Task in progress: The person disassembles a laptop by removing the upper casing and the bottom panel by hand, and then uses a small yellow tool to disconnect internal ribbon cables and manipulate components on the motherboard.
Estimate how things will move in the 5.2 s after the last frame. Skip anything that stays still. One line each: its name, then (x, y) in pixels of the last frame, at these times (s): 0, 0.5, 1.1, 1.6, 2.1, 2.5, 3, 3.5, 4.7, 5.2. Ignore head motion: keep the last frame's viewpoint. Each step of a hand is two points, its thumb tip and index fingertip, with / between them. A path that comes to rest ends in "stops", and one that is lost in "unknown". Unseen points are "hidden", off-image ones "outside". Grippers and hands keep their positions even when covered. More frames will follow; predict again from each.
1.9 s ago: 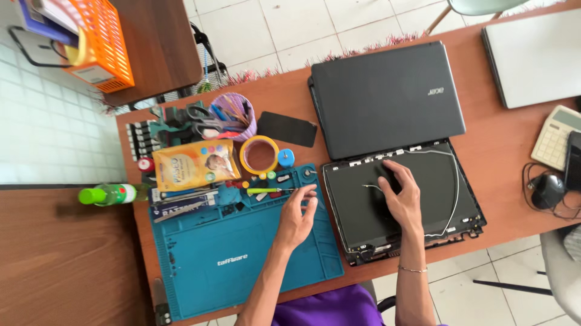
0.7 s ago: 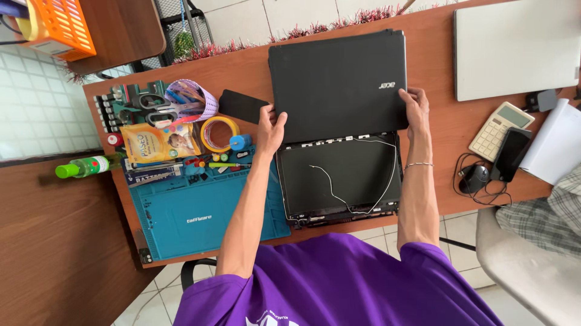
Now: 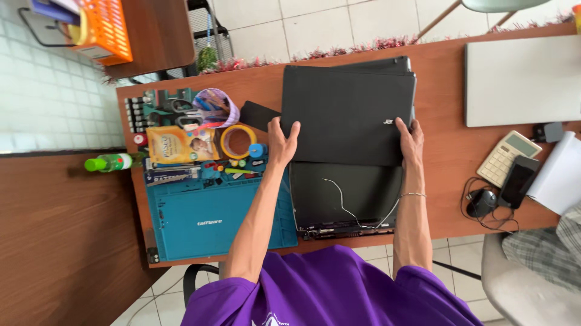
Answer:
black Acer laptop: (348, 116) (342, 129) (324, 195) (283, 239) (259, 255) (240, 260) (238, 254) (244, 245) (237, 243) (238, 241)
blue electric screwdriver: (257, 151) (257, 151) (257, 151) (257, 151) (257, 151) (257, 151) (257, 151) (257, 151) (257, 151) (270, 178)
left hand: (297, 123)/(285, 118) (282, 138)/(272, 128) (255, 220)/(246, 199) (216, 273)/(209, 255) (194, 286)/(190, 272) (178, 287)/(180, 282) (178, 263)/(176, 253) (190, 252)/(185, 245) (184, 249)/(182, 241) (185, 246)/(183, 243)
right hand: (399, 118)/(401, 117) (402, 141)/(404, 128) (381, 209)/(397, 182) (347, 242)/(356, 213) (317, 245)/(318, 228) (292, 243)/(297, 224) (295, 238)/(301, 221) (294, 243)/(300, 223) (277, 214)/(270, 207) (278, 185)/(265, 182)

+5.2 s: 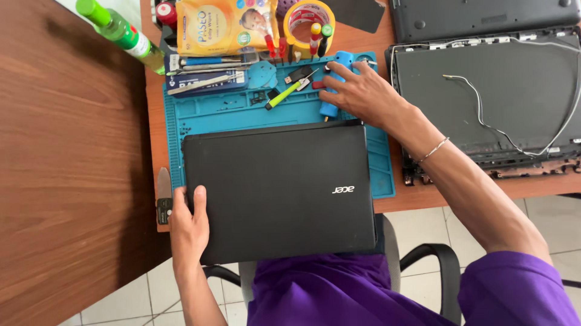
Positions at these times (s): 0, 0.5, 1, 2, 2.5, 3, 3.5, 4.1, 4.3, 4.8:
black Acer laptop: (279, 192) (278, 189) (282, 192) (286, 185) (289, 184) (285, 172) (284, 167) (284, 163) (284, 163) (284, 157)
blue electric screwdriver: (336, 85) (375, 36) (359, 25) (349, 19) stops
left hand: (200, 187)/(196, 190) (200, 187)/(199, 191) (201, 183)/(199, 188) (199, 180)/(192, 179) (204, 188)/(200, 184) (187, 187)/(195, 180) (210, 174)/(195, 165) (211, 165)/(192, 163) (212, 161)/(187, 160) (213, 155)/(190, 154)
right hand: (347, 99)/(327, 94) (376, 51)/(363, 37) (349, 36)/(360, 13) (364, 123)/(377, 117) (359, 170)/(373, 148) (373, 158)/(372, 125) (362, 154)/(369, 123) (352, 144)/(373, 118) (347, 141)/(367, 116) (347, 139)/(373, 115)

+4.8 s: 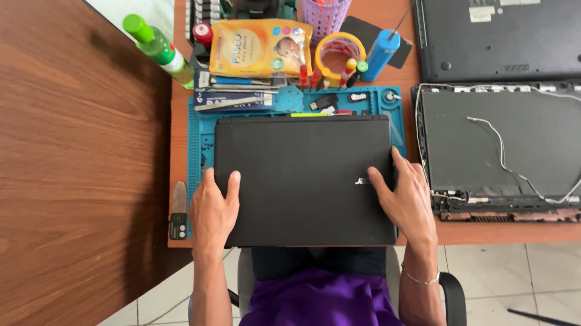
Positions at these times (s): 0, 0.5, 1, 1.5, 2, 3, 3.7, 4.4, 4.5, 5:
left hand: (236, 174)/(211, 169) (274, 216)/(250, 177) (308, 250)/(304, 211) (309, 243)/(299, 221) (312, 240)/(299, 219) (315, 213)/(300, 194) (319, 200)/(300, 183) (321, 173)/(290, 163) (322, 162)/(289, 159) (324, 179)/(298, 166)
right hand: (371, 171)/(397, 149) (381, 186)/(395, 160) (387, 193)/(397, 165) (421, 195)/(402, 166) (384, 197)/(392, 171) (379, 193)/(387, 184) (378, 192)/(389, 176) (377, 195)/(385, 172) (377, 195)/(386, 171) (370, 200)/(383, 171)

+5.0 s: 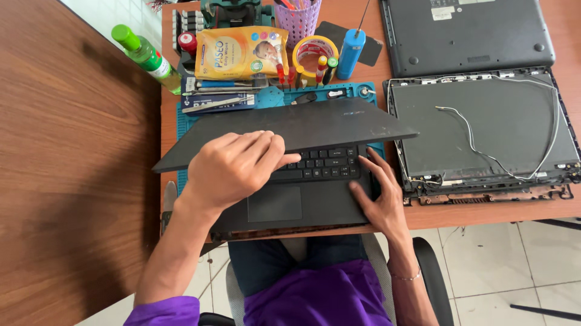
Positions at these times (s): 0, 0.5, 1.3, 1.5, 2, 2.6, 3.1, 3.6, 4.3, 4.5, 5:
left hand: (295, 154)/(270, 143) (298, 166)/(273, 150) (283, 172)/(270, 160) (262, 173)/(262, 161) (259, 189)/(251, 174) (244, 161)/(229, 153) (242, 157)/(224, 150) (251, 205)/(241, 193) (245, 221)/(248, 213) (253, 228)/(250, 216) (216, 194)/(198, 183)
right hand: (351, 185)/(361, 155) (339, 232)/(339, 188) (339, 229)/(338, 211) (340, 228)/(340, 217) (349, 226)/(358, 203) (347, 225)/(357, 190) (346, 227)/(355, 189) (398, 189)/(387, 176) (374, 197)/(379, 179) (367, 193)/(375, 170) (359, 177)/(376, 149)

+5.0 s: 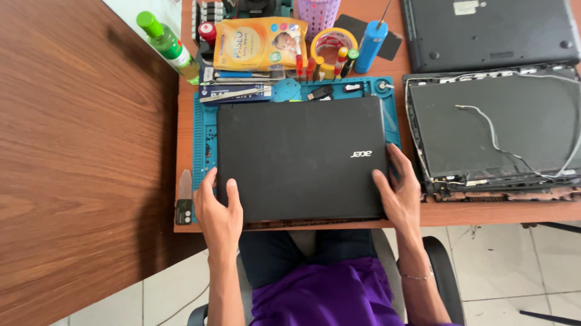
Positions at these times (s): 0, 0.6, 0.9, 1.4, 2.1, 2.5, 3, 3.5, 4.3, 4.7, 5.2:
black Acer laptop: (302, 160) (301, 161) (302, 163) (314, 153) (340, 233) (332, 225) (328, 237) (324, 247) (319, 223) (319, 221) (316, 220)
laptop bottom panel with copper lining: hidden hidden hidden hidden (332, 176) (323, 170) (322, 177) (319, 184) (311, 160) (310, 158) (307, 156)
left hand: (232, 181)/(214, 169) (238, 164)/(217, 164) (243, 166)/(218, 164) (242, 170)/(204, 158) (225, 188)/(231, 178) (241, 186)/(229, 178) (243, 204)/(236, 185) (227, 221)/(228, 195) (238, 185)/(223, 164) (248, 178)/(222, 165) (249, 174)/(221, 167)
right hand: (374, 171)/(393, 145) (374, 164)/(389, 137) (379, 157)/(385, 136) (411, 152)/(420, 131) (500, 185)/(437, 167) (461, 182)/(423, 174) (424, 187)/(432, 139) (407, 195)/(402, 164) (383, 175)/(393, 141) (375, 162)/(392, 137) (371, 158)/(391, 139)

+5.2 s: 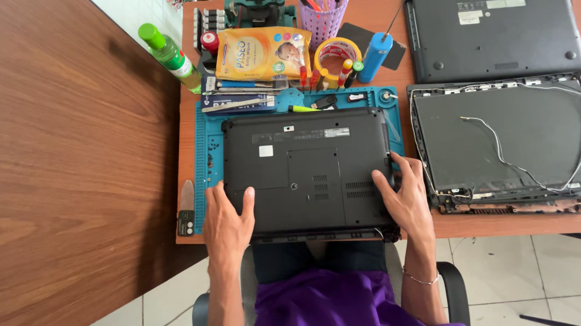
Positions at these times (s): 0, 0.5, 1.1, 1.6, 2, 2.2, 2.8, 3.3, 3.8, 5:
laptop bottom panel with copper lining: (309, 171) (308, 173) (309, 175) (306, 172) (312, 200) (309, 184) (307, 190) (301, 199) (289, 221) (271, 202)
white paper sheet: hidden hidden hidden hidden (299, 144) (299, 144) (299, 144) (299, 144) (299, 144) (355, 157)
left hand: (250, 190)/(222, 182) (253, 189)/(223, 187) (250, 189)/(222, 185) (228, 200)/(210, 189) (222, 206)/(208, 189) (222, 198)/(204, 179) (212, 209)/(207, 184) (215, 223)/(209, 199) (207, 243)/(200, 222) (192, 244)/(182, 223)
right hand: (374, 173)/(393, 153) (371, 172)/(394, 155) (376, 172)/(397, 155) (397, 182)/(408, 153) (415, 196)/(420, 162) (414, 184)/(414, 155) (411, 194)/(401, 161) (401, 209)/(393, 177) (390, 201)/(392, 183) (384, 186)/(385, 174)

